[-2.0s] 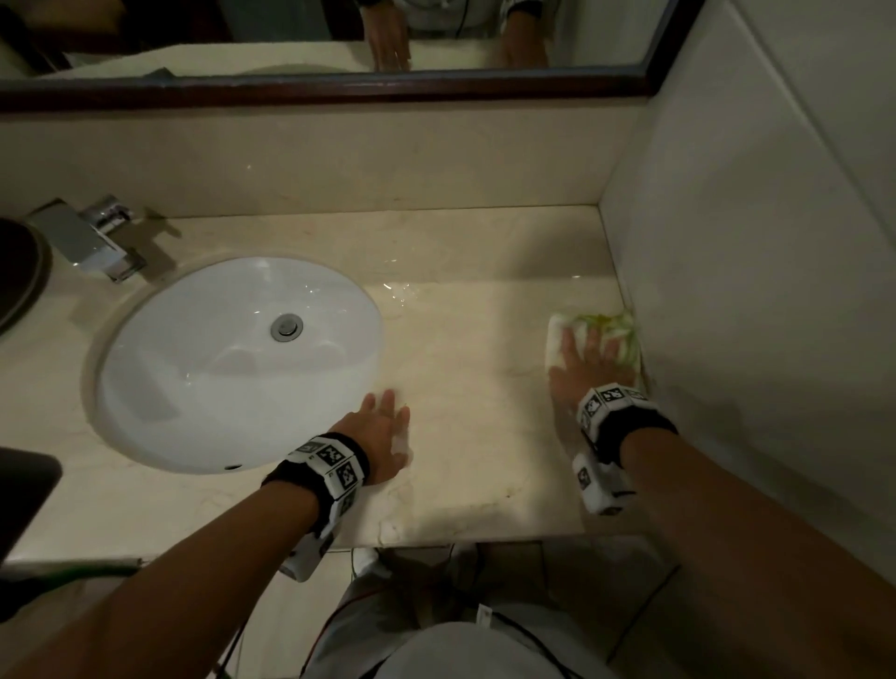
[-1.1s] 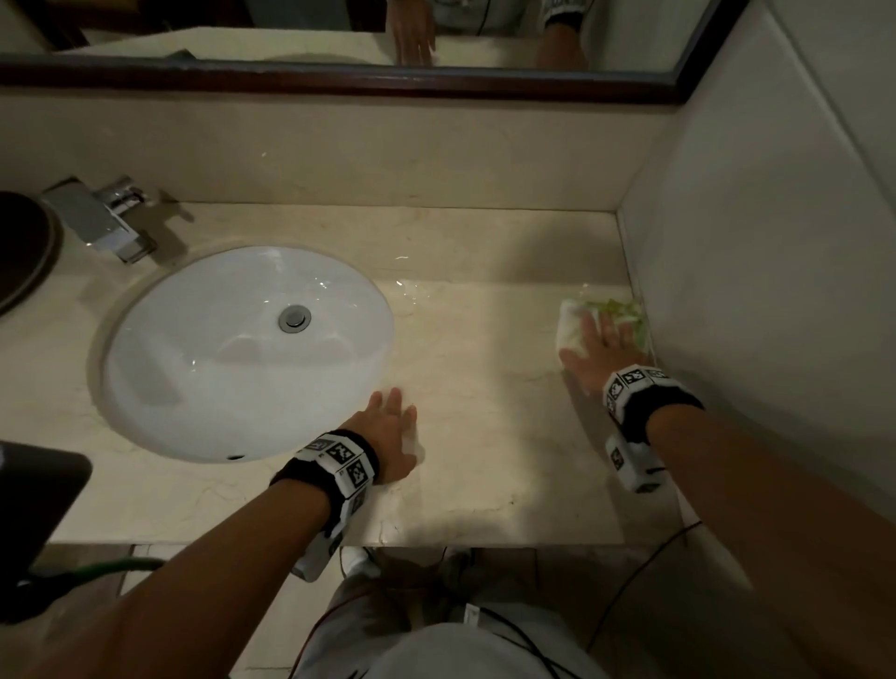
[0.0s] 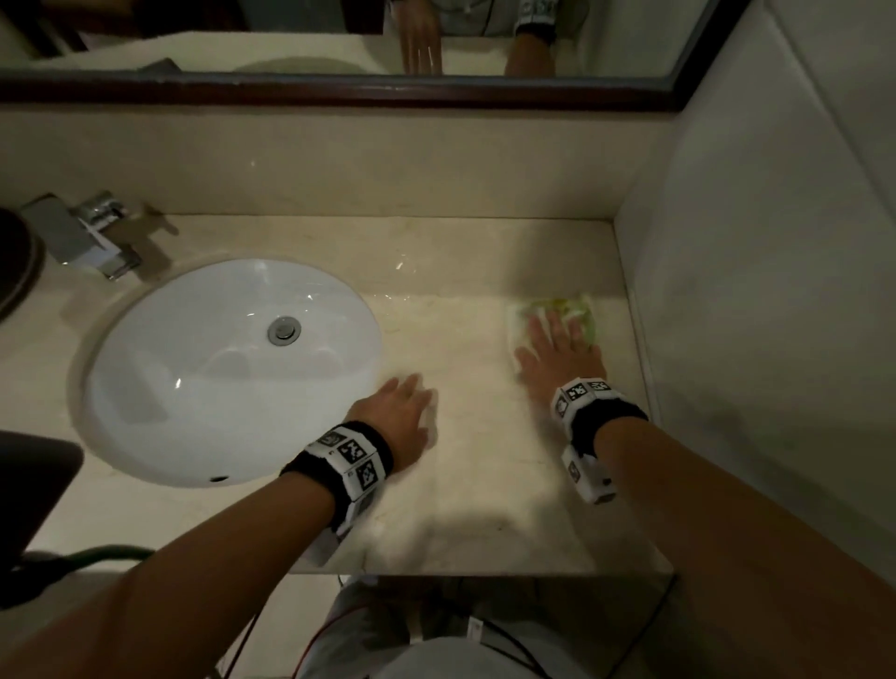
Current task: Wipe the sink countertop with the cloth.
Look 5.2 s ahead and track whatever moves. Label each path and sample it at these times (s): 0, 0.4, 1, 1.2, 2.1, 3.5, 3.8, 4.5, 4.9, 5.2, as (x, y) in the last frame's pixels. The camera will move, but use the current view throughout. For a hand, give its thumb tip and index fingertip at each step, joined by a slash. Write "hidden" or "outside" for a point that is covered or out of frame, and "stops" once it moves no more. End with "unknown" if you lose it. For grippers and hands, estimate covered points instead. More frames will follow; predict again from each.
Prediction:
white and green cloth: (553, 329) (559, 321) (539, 315) (594, 315) (500, 309) (408, 296) (402, 269) (413, 271) (453, 260) (524, 268)
left hand: (427, 424)/(432, 382) (434, 431)/(429, 373) (426, 438)/(429, 374) (428, 435)/(430, 374) (427, 433)/(429, 374) (348, 389)/(369, 377) (333, 382)/(351, 375) (353, 355)/(366, 349) (404, 362)/(416, 336) (422, 373)/(426, 348)
right hand: (521, 354)/(531, 317) (523, 336)/(532, 305) (506, 344)/(522, 307) (562, 325)/(576, 304) (476, 335)/(479, 302) (379, 322)/(386, 293) (371, 290)/(379, 262) (377, 298)/(382, 268) (418, 287)/(425, 259) (490, 285)/(500, 258)

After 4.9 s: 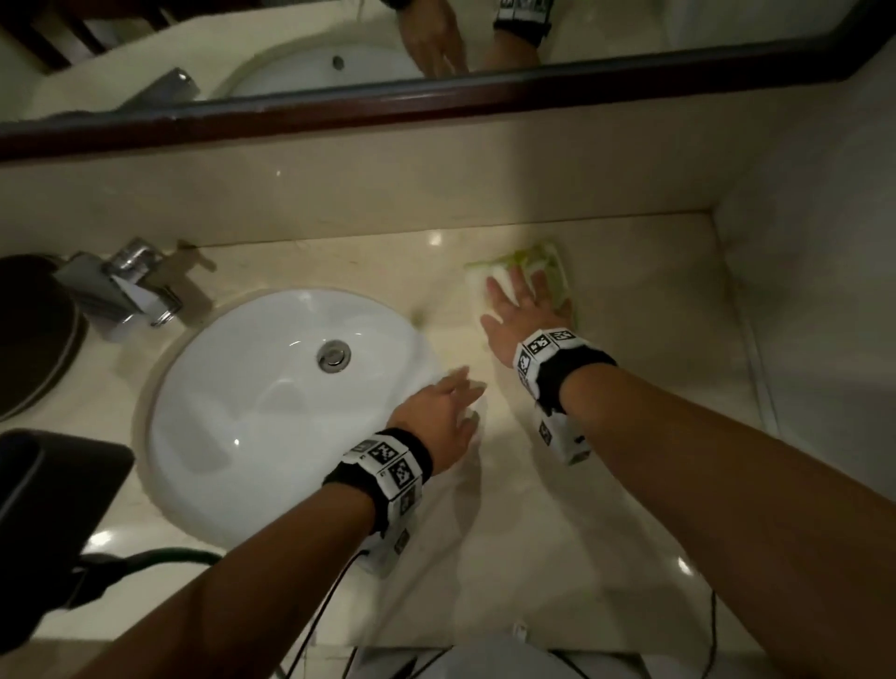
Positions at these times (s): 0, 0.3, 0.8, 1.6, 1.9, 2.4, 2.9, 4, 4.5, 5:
white and green cloth: (521, 281) (607, 285) (533, 297) (652, 297) (521, 306) (590, 289) (684, 273) (585, 252) (672, 256) (538, 254)
left hand: (477, 414)/(486, 378) (498, 423)/(496, 387) (496, 443)/(495, 387) (507, 434)/(498, 383) (505, 434)/(495, 396) (505, 426)/(495, 389) (516, 388)/(512, 339) (520, 403)/(509, 343) (517, 399)/(509, 341) (396, 367)/(407, 351)
right hand: (483, 317)/(487, 280) (568, 309)/(576, 272) (493, 331)/(503, 289) (588, 315)/(616, 278) (474, 336)/(483, 292) (551, 323)/(560, 282) (639, 294)/(656, 257) (549, 284)/(551, 246) (620, 273)/(637, 251) (491, 279)/(519, 252)

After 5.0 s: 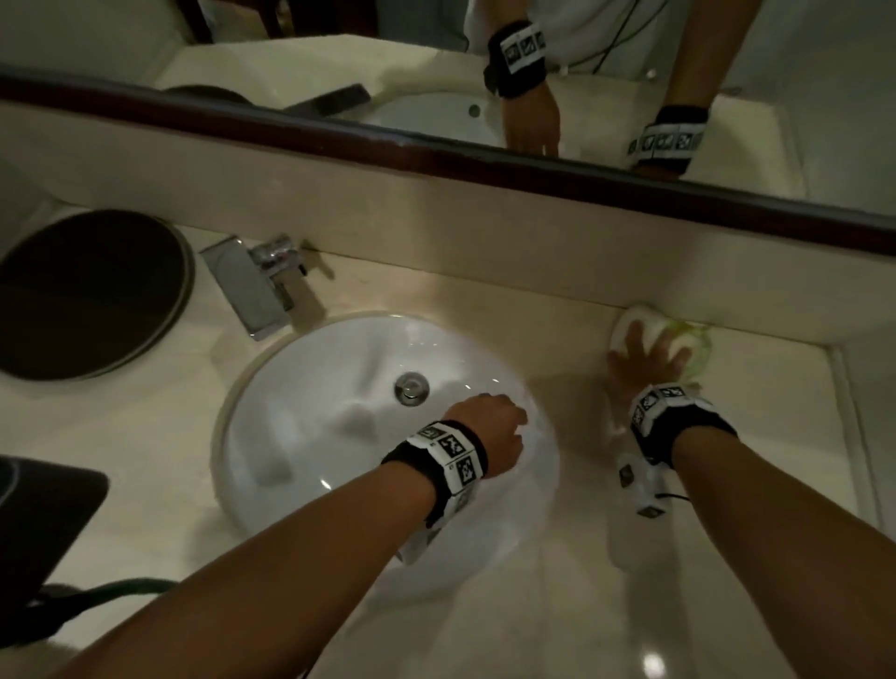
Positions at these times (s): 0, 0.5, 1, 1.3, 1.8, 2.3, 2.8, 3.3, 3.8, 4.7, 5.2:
white and green cloth: (659, 347) (504, 314) (598, 396) (592, 380) (463, 303) (591, 341) (525, 318) (449, 300) (559, 329) (361, 284) (520, 324)
left hand: (521, 432)/(524, 414) (427, 404)/(433, 386) (463, 412)/(468, 399) (420, 401)/(427, 392) (380, 360)/(383, 353) (393, 347)/(399, 311) (359, 364)/(361, 311) (357, 356)/(359, 306) (358, 360)/(363, 313) (225, 379)/(238, 353) (256, 393)/(264, 369)
right hand: (607, 359)/(633, 338) (469, 337)/(479, 304) (558, 412)/(579, 380) (546, 377)/(575, 353) (415, 314)/(436, 285) (549, 358)/(571, 328) (479, 323)/(502, 297) (417, 325)/(430, 290) (513, 339)/(533, 312) (325, 315)/(327, 279) (480, 343)/(495, 312)

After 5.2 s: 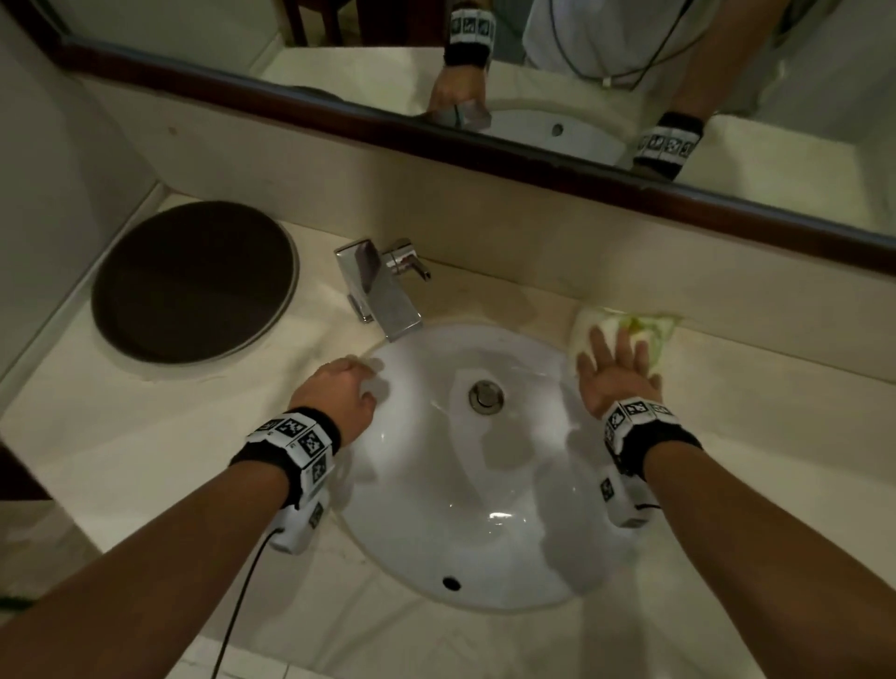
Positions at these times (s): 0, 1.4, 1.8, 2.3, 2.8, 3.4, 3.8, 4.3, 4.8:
white and green cloth: (622, 344) (662, 414) (526, 400) (298, 336) (307, 361) (296, 364) (274, 402) (302, 352) (278, 417)
left hand: (369, 392)/(372, 368) (403, 420)/(404, 396) (304, 413)/(316, 392) (168, 435)/(186, 398) (198, 456)/(195, 402) (192, 476)/(196, 401) (190, 479)/(196, 402) stops
right hand: (580, 359)/(592, 330) (638, 447)/(641, 397) (509, 428)/(528, 395) (283, 364)/(299, 323) (275, 393)/(291, 353) (257, 401)/(275, 360) (237, 433)/(253, 390) (267, 382)/(281, 341) (242, 449)/(264, 406)

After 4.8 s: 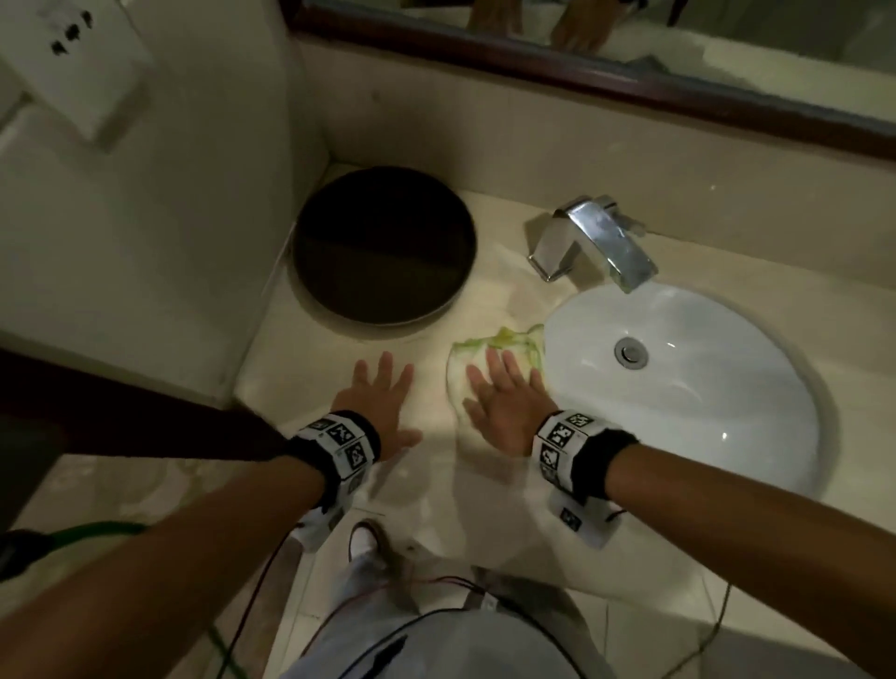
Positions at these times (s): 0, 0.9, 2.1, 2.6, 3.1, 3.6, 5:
white and green cloth: (494, 372) (464, 437) (483, 429) (386, 419) (482, 433) (407, 439) (398, 464)
left hand: (420, 433)/(409, 363) (388, 440)/(405, 379) (311, 409)/(329, 370) (329, 396)/(341, 371) (334, 441)/(341, 372) (329, 455)/(341, 371) (326, 457)/(339, 371)
right hand: (470, 401)/(471, 364) (421, 464)/(441, 416) (442, 446)/(468, 405) (333, 446)/(357, 401) (444, 450)/(468, 408) (353, 461)/(383, 417) (351, 501)/(373, 451)

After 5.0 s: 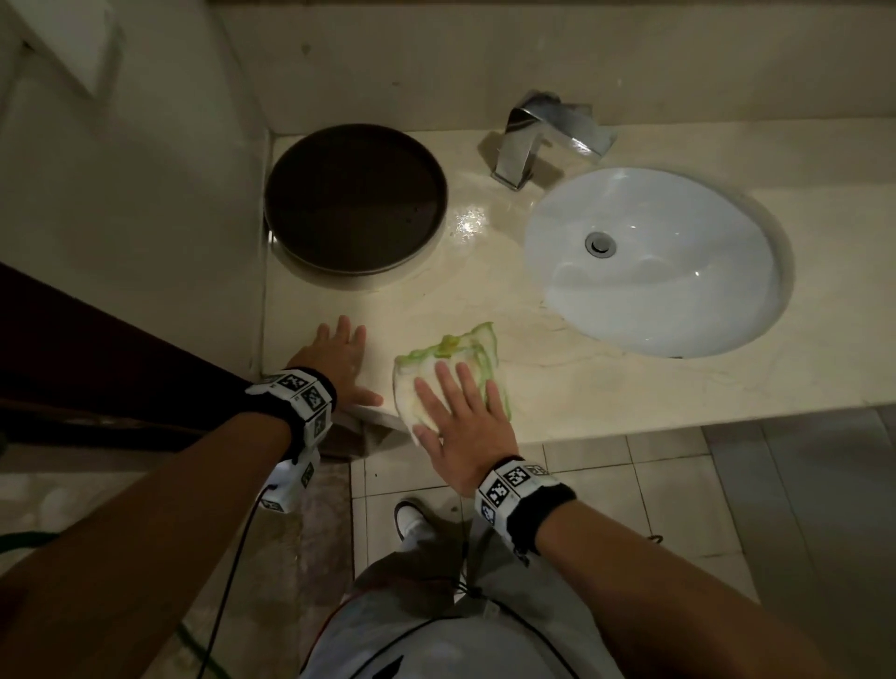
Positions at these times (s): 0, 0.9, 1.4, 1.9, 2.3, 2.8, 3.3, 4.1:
white and green cloth: (449, 378) (537, 387) (617, 392) (562, 376) (537, 360) (686, 374) (530, 382) (484, 289)
left hand: (378, 402)/(359, 324) (415, 383)/(405, 328) (465, 410)/(466, 333) (462, 411)/(465, 332) (465, 410)/(466, 333) (462, 410)/(466, 332) (466, 409)/(467, 334) (374, 282)/(376, 264)
right hand: (420, 424)/(422, 377) (493, 420)/(503, 375) (581, 421)/(596, 379) (514, 385)/(532, 344) (502, 382)/(515, 339) (631, 373)/(667, 346) (482, 407)/(498, 360) (446, 315)/(450, 271)

